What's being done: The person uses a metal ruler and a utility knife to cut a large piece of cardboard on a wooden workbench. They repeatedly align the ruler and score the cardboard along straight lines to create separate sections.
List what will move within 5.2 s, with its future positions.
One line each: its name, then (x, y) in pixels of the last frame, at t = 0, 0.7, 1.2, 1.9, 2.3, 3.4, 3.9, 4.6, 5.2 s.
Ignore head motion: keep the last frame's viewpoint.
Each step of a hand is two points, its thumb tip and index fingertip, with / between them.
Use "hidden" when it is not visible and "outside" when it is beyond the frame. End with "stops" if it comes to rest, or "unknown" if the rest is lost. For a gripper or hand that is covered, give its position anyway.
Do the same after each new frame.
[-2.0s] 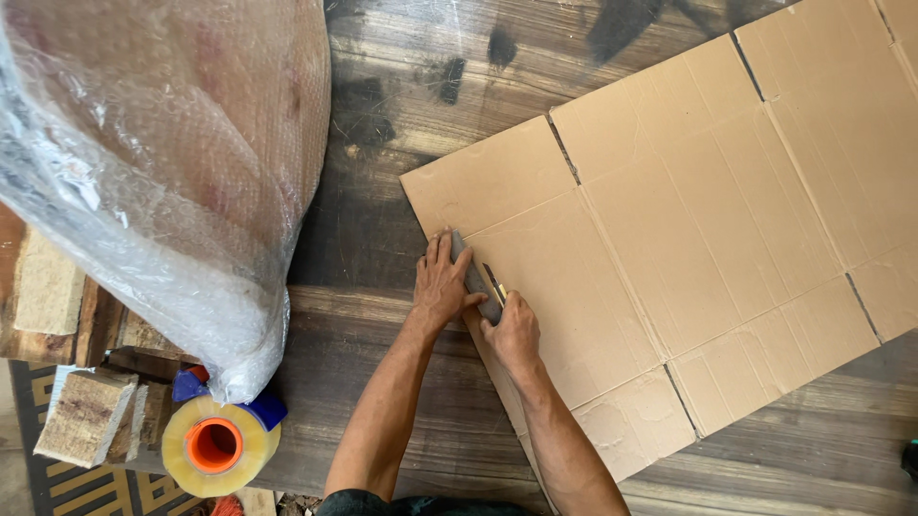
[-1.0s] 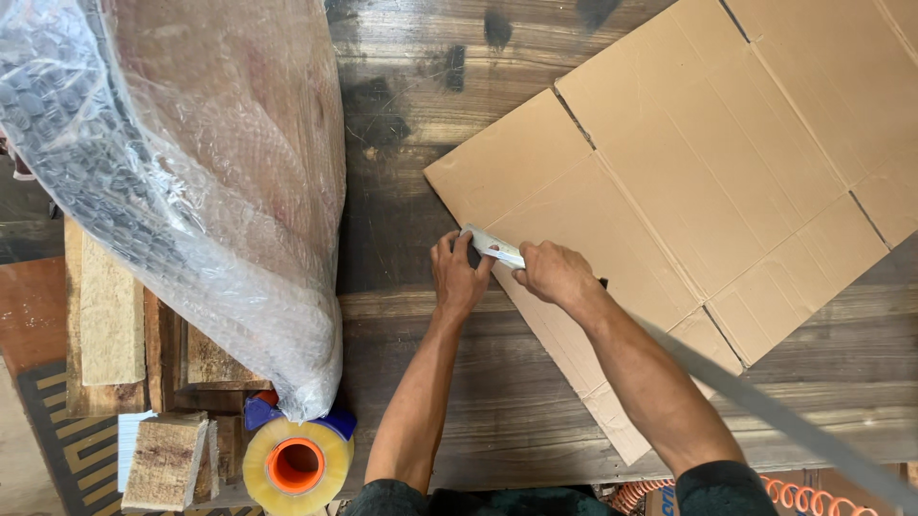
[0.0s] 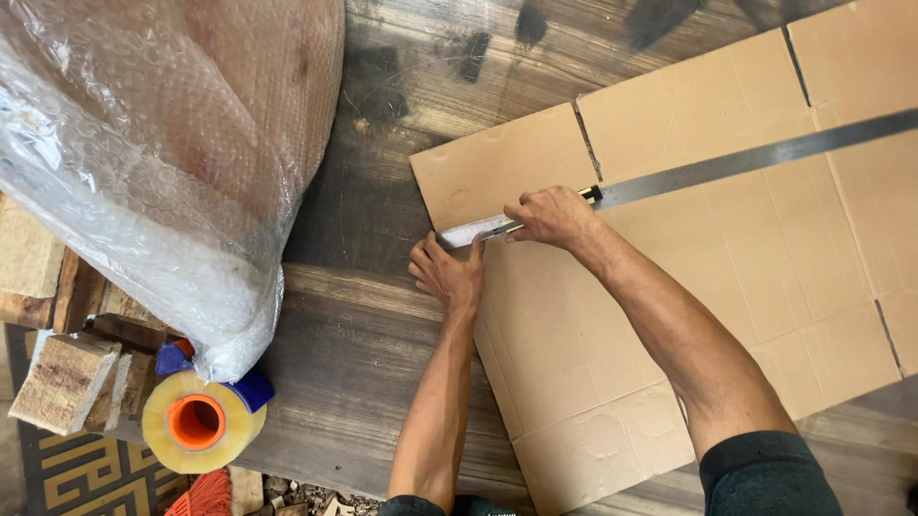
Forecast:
long metal ruler: (688, 175) (661, 153) (680, 148) (662, 180) (632, 190) (611, 193) stops
yellow and black utility knife: (542, 215) (538, 215) (543, 221) (541, 256) (537, 254) stops
left hand: (483, 237)/(432, 234) (455, 232)/(436, 231) (461, 219)/(428, 216) (461, 274)/(436, 257) (464, 268)/(436, 263) (462, 267)/(453, 264) (466, 268)/(453, 263) stops
right hand: (511, 240)/(518, 218) (505, 224)/(525, 210) (510, 220)/(529, 211) (505, 256)/(530, 248) (497, 256)/(527, 247) stops

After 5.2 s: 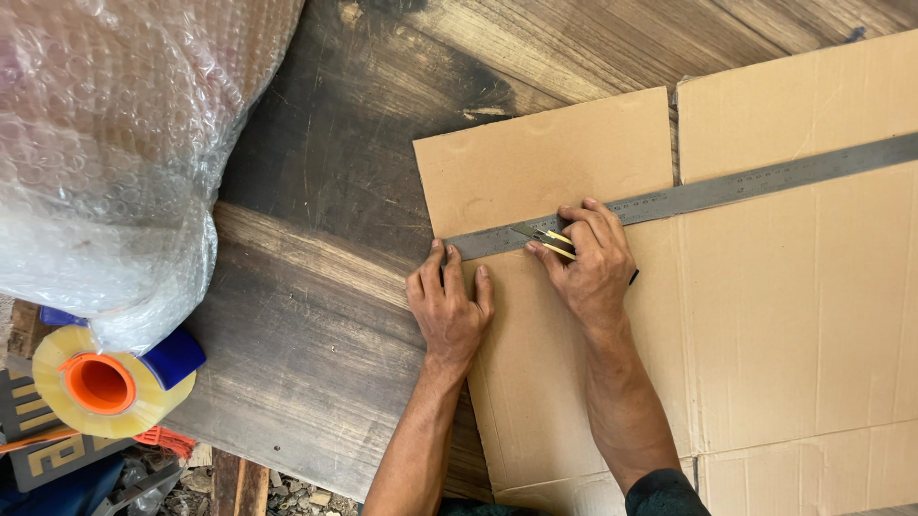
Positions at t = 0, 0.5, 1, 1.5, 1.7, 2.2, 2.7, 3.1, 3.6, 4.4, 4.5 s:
long metal ruler: (703, 193) (697, 196) (696, 194) (692, 195) (696, 194) (687, 195) (675, 199) (674, 201) (690, 197) (672, 201) (670, 201)
yellow and black utility knife: (568, 248) (570, 249) (569, 247) (568, 245) (569, 244) (572, 230) (530, 214) (529, 211) (556, 224) (529, 220) (527, 220)
left hand: (481, 265)/(455, 248) (480, 267)/(455, 253) (510, 283)/(474, 250) (537, 300)/(498, 244) (542, 305)/(500, 244) (547, 319)/(500, 244) (541, 322)/(504, 251) stops
right hand: (526, 239)/(563, 240) (527, 240)/(564, 240) (524, 238)/(564, 240) (522, 239)/(562, 237) (523, 239)/(562, 236) (536, 233)/(547, 227) (487, 226)/(492, 225) (493, 228)/(491, 205) (527, 251)/(526, 209) (485, 232)/(488, 224) (482, 234)/(491, 229)

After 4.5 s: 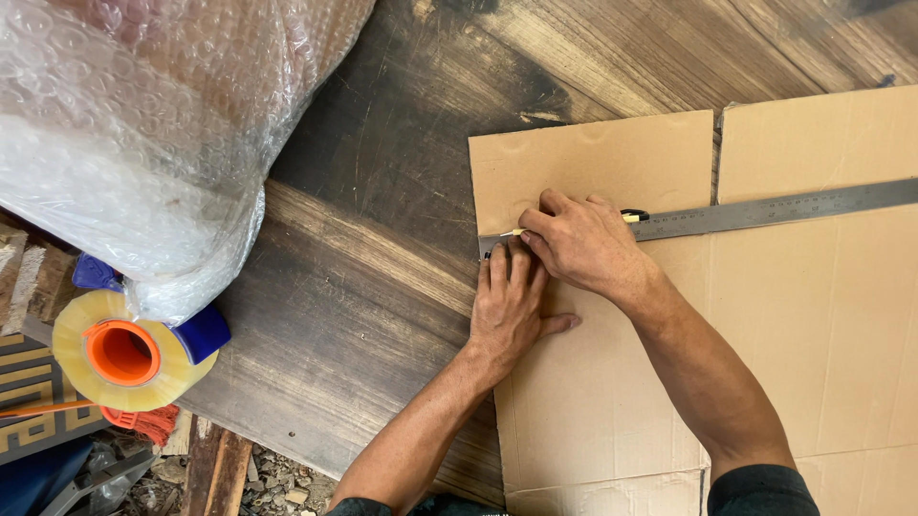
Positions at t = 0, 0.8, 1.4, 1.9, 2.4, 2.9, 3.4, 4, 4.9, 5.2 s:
long metal ruler: (710, 219) (714, 218) (719, 218) (728, 217) (733, 216) (734, 215) (744, 213) (741, 213) (753, 211) (745, 211)
yellow and black utility knife: (571, 225) (578, 224) (605, 223) (625, 221) (628, 222) (630, 220) (639, 220) (641, 220) (655, 220) (635, 221)
right hand: (526, 235)/(533, 231) (534, 235)/(539, 233) (560, 235)/(565, 233) (579, 235)/(583, 233) (582, 234)/(585, 232) (586, 233)/(586, 229) (592, 230)/(592, 228) (590, 229)/(594, 230) (604, 222)/(604, 216) (597, 235)/(606, 200)

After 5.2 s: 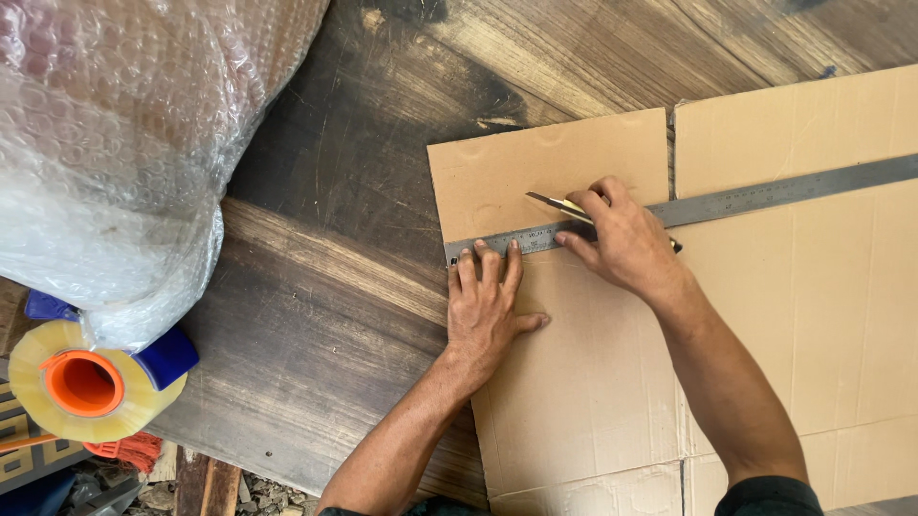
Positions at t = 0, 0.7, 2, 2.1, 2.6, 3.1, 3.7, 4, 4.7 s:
long metal ruler: (703, 206) (717, 237) (761, 418) (729, 457) (533, 447) (529, 374) outside (521, 342) outside
yellow and black utility knife: (600, 221) (597, 237) (631, 349) (614, 367) (545, 429) (547, 426) (539, 406) (526, 408) (547, 432)
left hand: (547, 323)/(513, 247) (549, 321)/(514, 249) (523, 349)/(503, 274) (516, 359)/(498, 280) (500, 400)/(524, 320) (510, 408)/(521, 315) (527, 382)/(523, 297) (528, 379)/(523, 293) (542, 376)/(522, 290)
right hand: (564, 236)/(572, 202) (557, 260)/(578, 230) (570, 338)/(601, 323) (557, 353)/(588, 339) (512, 413)/(539, 388) (520, 406)/(540, 383) (521, 385)/(536, 361) (506, 386)/(529, 367) (527, 412)/(548, 395)

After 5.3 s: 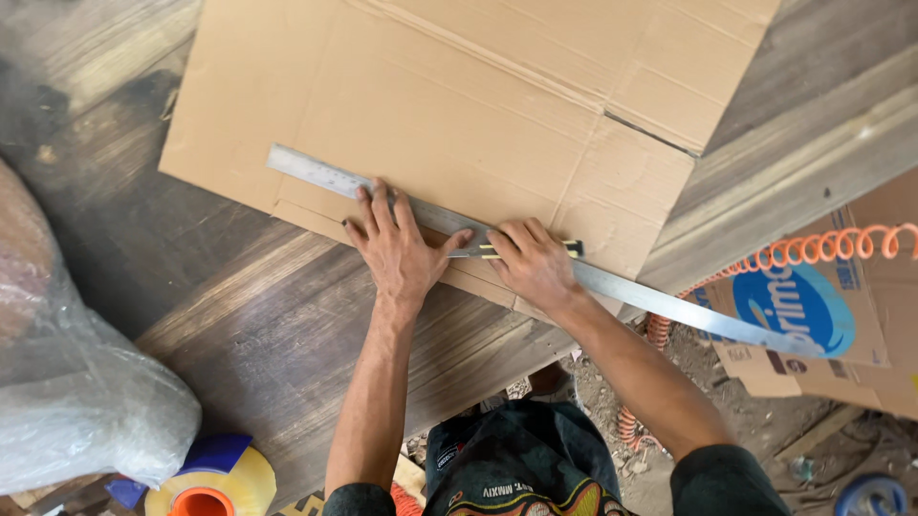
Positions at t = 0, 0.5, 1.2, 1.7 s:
long metal ruler: (581, 275) (554, 263) (554, 273) (538, 270)
yellow and black utility knife: (516, 251) (595, 289) (611, 308) (614, 311)
left hand: (471, 234)/(400, 189) (502, 247)/(482, 225) (564, 277)/(532, 239) (567, 279)/(522, 240)
right hand: (486, 250)/(489, 233) (568, 278)/(568, 267) (586, 300)/(586, 288) (590, 301)/(585, 292)

